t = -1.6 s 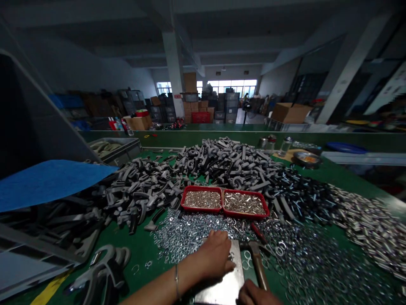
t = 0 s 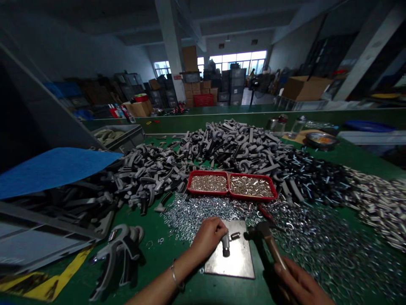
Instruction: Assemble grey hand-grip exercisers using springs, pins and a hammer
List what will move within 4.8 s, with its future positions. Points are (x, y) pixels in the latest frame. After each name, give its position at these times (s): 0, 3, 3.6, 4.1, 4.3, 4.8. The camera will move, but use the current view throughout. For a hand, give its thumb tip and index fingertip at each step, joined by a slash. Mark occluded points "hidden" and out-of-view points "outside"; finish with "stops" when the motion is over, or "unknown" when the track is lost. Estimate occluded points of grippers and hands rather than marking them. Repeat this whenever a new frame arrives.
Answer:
grey gripper handle with adjustment knob: (225, 243) (237, 268) (235, 280) (240, 286) (241, 291) (226, 258)
grey hooked gripper handle: hidden (202, 237) (215, 258) (223, 270) (226, 286) (213, 250)
steel coil spring: (235, 236) (238, 241) (235, 244) (243, 256) (248, 279) (229, 237)
left hand: (226, 227)/(225, 233) (199, 244)/(203, 226) (217, 255)/(232, 262) (234, 291)/(233, 265) outside/(232, 282) (224, 238)/(218, 230)

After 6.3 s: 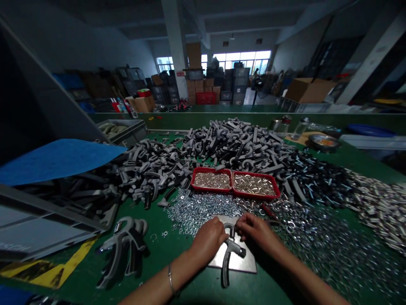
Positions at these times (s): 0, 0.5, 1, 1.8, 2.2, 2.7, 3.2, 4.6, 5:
wooden-handled hammer: (279, 245) (279, 245) (277, 240) (251, 254) (266, 244) stops
red-handled screwdriver: (270, 213) (270, 213) (270, 213) (270, 213) (270, 214) (278, 206) (244, 219) (232, 233) (266, 210)
grey gripper handle with adjustment knob: (229, 252) (234, 248) (234, 255) (233, 252) (226, 244) (228, 244) (227, 244) (224, 247) (225, 241)
grey hooked gripper handle: (225, 229) (223, 230) (225, 234) (225, 231) (240, 248) (242, 247) (241, 250) (242, 270) (238, 246)
left hand: (227, 233)/(224, 236) (241, 266)/(230, 238) (226, 261)/(233, 242) (225, 260)/(218, 226) (221, 238)/(220, 220) (229, 250)/(229, 235) (230, 251)/(228, 236) (228, 254)/(226, 237) (228, 245)/(226, 231)
right hand: (237, 220)/(237, 225) (236, 225)/(236, 231) (272, 243)/(273, 241) (252, 261)/(250, 262) (277, 228)/(279, 233) (269, 208)/(270, 209) (240, 220)/(240, 224) (229, 238)/(227, 238) (267, 214)/(269, 214)

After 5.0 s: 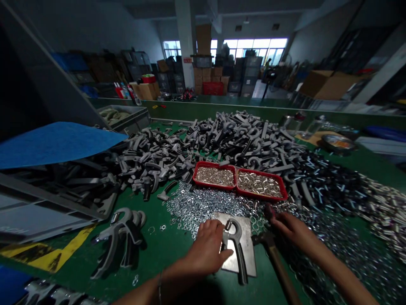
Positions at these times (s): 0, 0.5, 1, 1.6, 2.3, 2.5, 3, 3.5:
red-handled screwdriver: (272, 213) hidden hidden (279, 221) stops
grey gripper handle with adjustment knob: (225, 241) (224, 240) (224, 240) (223, 242) (224, 250) (224, 250) (224, 251) (223, 245)
grey hooked gripper handle: (239, 248) (238, 240) (238, 240) (239, 249) (240, 257) (241, 257) (240, 251) (239, 255)
left hand: (229, 247)/(228, 231) (212, 174)/(210, 171) (210, 173)/(208, 172) (203, 232)/(203, 231) (232, 236)/(230, 237) (230, 238)/(231, 237) (226, 248)/(233, 235) (219, 231)/(227, 226)
right hand: (273, 217)/(276, 217) (222, 177)/(225, 177) (220, 177)/(222, 173) (239, 227)/(239, 233) (237, 243)/(232, 243) (235, 241)/(232, 241) (238, 234)/(239, 239) (236, 237)/(231, 238)

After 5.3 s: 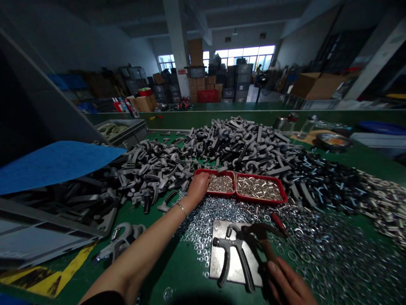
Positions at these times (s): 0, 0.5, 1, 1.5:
wooden-handled hammer: (269, 253) (279, 254) (287, 255) (284, 254)
left hand: (211, 182)/(212, 183) (232, 224)/(233, 224) (232, 222)/(232, 228) (231, 225)/(232, 228)

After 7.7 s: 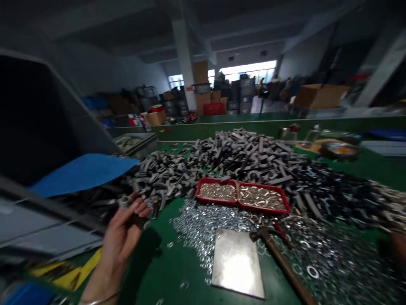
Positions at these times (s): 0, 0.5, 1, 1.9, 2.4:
grey gripper handle: (132, 213) (179, 280) (169, 249) (208, 277) (208, 277)
steel spring with black adjustment screw: hidden hidden hidden (220, 264) (224, 276)
left hand: (137, 208)/(137, 199) (174, 286)/(181, 271) (162, 253)/(170, 247) (223, 275)/(220, 266) (224, 274)/(219, 269)

